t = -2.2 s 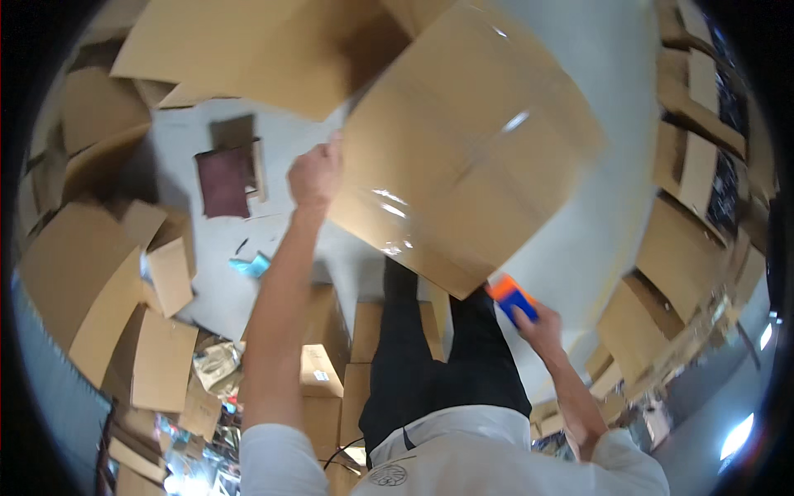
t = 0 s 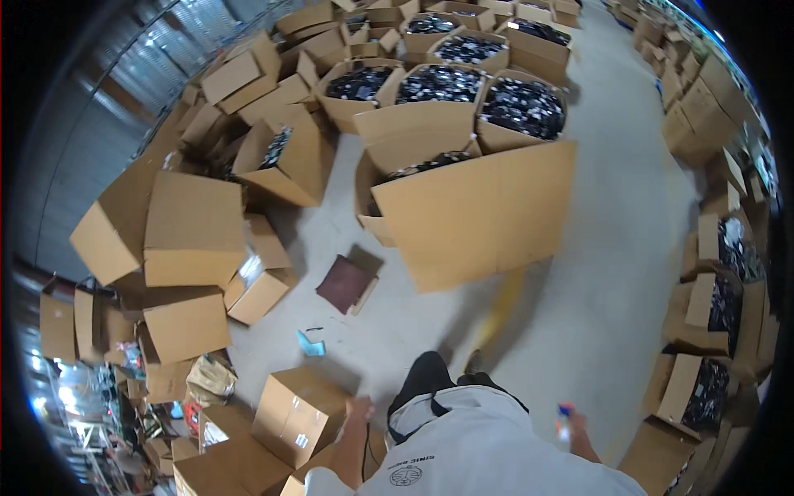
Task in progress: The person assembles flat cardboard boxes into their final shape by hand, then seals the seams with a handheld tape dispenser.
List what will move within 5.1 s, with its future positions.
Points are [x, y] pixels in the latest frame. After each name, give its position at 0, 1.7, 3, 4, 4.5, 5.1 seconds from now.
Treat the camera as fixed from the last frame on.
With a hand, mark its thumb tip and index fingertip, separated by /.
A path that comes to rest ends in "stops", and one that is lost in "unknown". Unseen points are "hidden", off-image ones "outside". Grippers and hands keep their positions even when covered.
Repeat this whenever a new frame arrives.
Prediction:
orange and blue tape dispenser: [564, 424] [596, 403] [567, 422] [538, 245] [560, 275] [580, 275]
large brown cardboard box: [478, 213] [520, 132] [468, 218] [479, 287] [489, 303] [480, 320]
left hand: [383, 396]/[385, 401] [427, 168]/[420, 159] [441, 186]/[450, 201] [464, 304]/[464, 309] [432, 330]/[422, 330] [412, 326]/[402, 313]
right hand: [566, 420]/[574, 416] [588, 399]/[590, 407] [582, 408]/[581, 414] [550, 266]/[555, 256] [564, 298]/[567, 296] [568, 289]/[575, 292]

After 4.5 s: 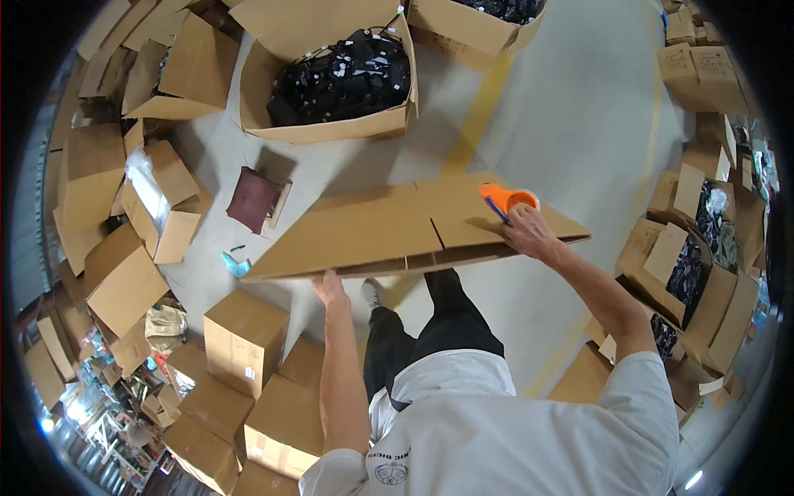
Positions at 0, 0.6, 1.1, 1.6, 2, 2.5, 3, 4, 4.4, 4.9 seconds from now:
orange and blue tape dispenser: [507, 202] [535, 225] [476, 229] [453, 230] [547, 299] [479, 270] [475, 282] [401, 246] [375, 221] [400, 230]
large brown cardboard box: [403, 229] [382, 271] [401, 258] [394, 260] [380, 242] [402, 251] [401, 241] [405, 234] [389, 237] [398, 244]
left hand: [332, 266]/[322, 262] [297, 283]/[285, 261] [392, 284]/[381, 260] [404, 345]/[402, 326] [374, 293]/[360, 285] [380, 225]/[352, 195] [401, 266]/[380, 239] [398, 198]/[400, 201] [374, 161]/[368, 157] [314, 216]/[308, 206]
right hand: [508, 237]/[513, 234] [514, 242]/[523, 244] [435, 244]/[449, 246] [455, 256]/[455, 235] [526, 309]/[538, 298] [476, 280]/[472, 271] [479, 293]/[470, 285] [402, 260]/[406, 268] [378, 235]/[387, 247] [397, 241]/[405, 254]

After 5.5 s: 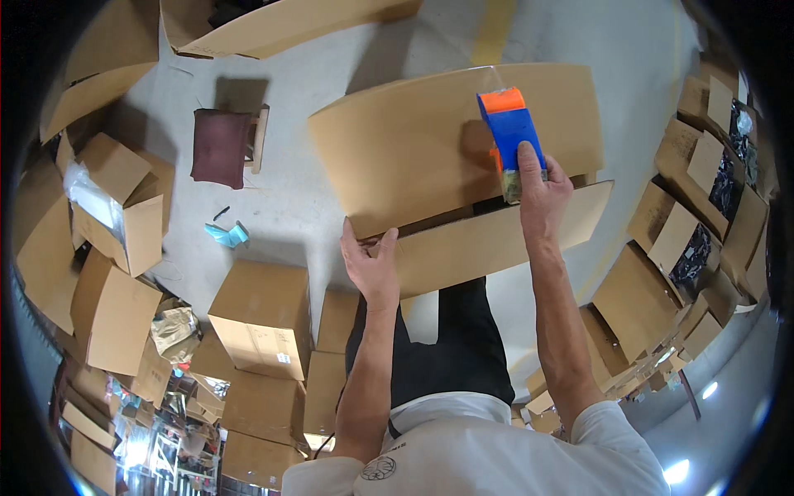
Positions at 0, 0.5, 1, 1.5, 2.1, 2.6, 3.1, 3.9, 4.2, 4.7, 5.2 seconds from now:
orange and blue tape dispenser: [510, 136] [510, 143] [523, 163] [498, 290] [503, 240] [492, 205] [466, 209] [453, 217] [622, 180] [575, 147] [590, 238]
large brown cardboard box: [459, 180] [470, 182] [479, 187] [477, 192] [473, 180] [477, 175] [477, 175] [495, 175] [496, 172] [472, 169] [542, 161]
left hand: [393, 230]/[350, 217] [386, 226]/[364, 209] [382, 219]/[360, 210] [378, 219]/[358, 207] [370, 222]/[353, 209] [445, 218]/[459, 205] [307, 261]/[312, 253] [364, 184]/[365, 203] [350, 186]/[351, 206] [326, 198]/[313, 203] [583, 212]/[578, 211]
right hand: [525, 145]/[515, 160] [521, 153]/[511, 164] [535, 183]/[523, 195] [501, 280]/[505, 285] [529, 208]/[541, 219] [511, 171]/[525, 184] [476, 203]/[504, 196] [465, 229]/[491, 213] [624, 192]/[636, 189] [571, 150]/[580, 156] [612, 236]/[610, 248]

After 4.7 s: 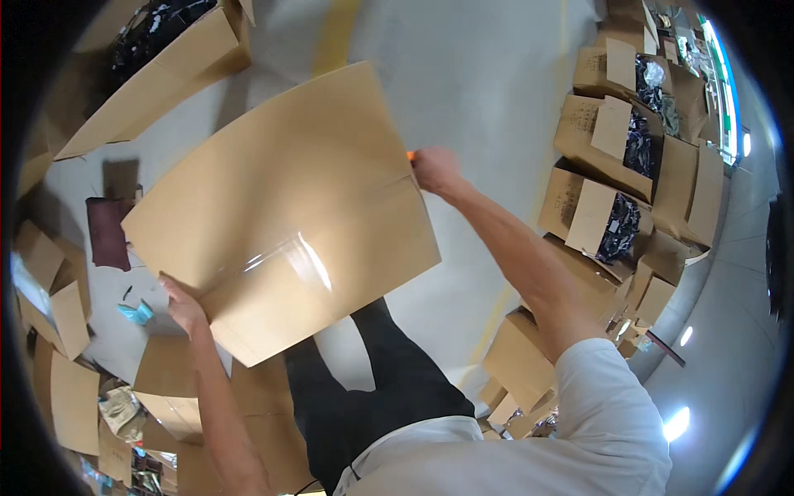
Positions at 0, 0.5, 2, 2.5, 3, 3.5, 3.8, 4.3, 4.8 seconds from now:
orange and blue tape dispenser: [413, 157] [412, 265] [400, 289] [297, 343] [201, 275] [241, 344] [281, 349] [333, 353] [371, 353]
large brown cardboard box: [292, 217] [298, 199] [316, 214] [288, 206] [288, 206] [290, 225] [314, 215] [332, 156] [280, 169]
left hand: [164, 278]/[168, 280] [373, 241]/[381, 239] [334, 58]/[319, 66] [254, 305]/[276, 312] [162, 152]/[164, 157] [163, 175]/[161, 187] [173, 165]/[166, 178] [521, 453]/[551, 413] [274, 336]/[264, 317]
right hand: [407, 162]/[424, 165] [443, 255]/[453, 268] [409, 272]/[414, 286] [320, 348]/[331, 361] [194, 292]/[215, 306] [246, 363]/[261, 364] [301, 328]/[308, 333] [388, 330]/[388, 325] [382, 349]/[380, 357]

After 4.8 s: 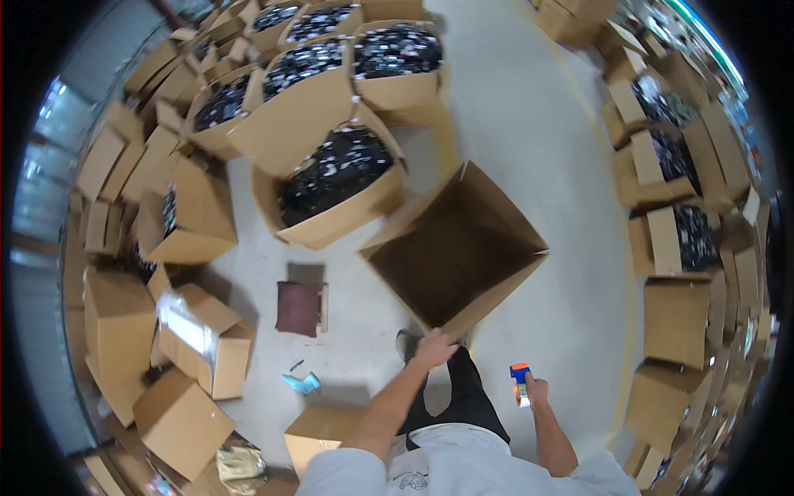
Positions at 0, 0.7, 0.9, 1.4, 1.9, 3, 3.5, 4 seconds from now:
orange and blue tape dispenser: [521, 382] [475, 308] [470, 314] [448, 313] [361, 366] [323, 375] [313, 344] [294, 355]
left hand: [457, 348]/[449, 341] [335, 404]/[341, 407] [342, 391]/[349, 396] [283, 284]/[287, 290] [314, 238]/[304, 240] [315, 310]/[326, 312] [355, 289]/[356, 289] [366, 336]/[370, 335]
right hand: [529, 374]/[528, 386] [481, 311]/[489, 320] [470, 314]/[479, 325] [449, 313]/[450, 328] [359, 368]/[348, 373] [318, 377]/[306, 374] [303, 342]/[297, 340] [312, 351]/[310, 352]

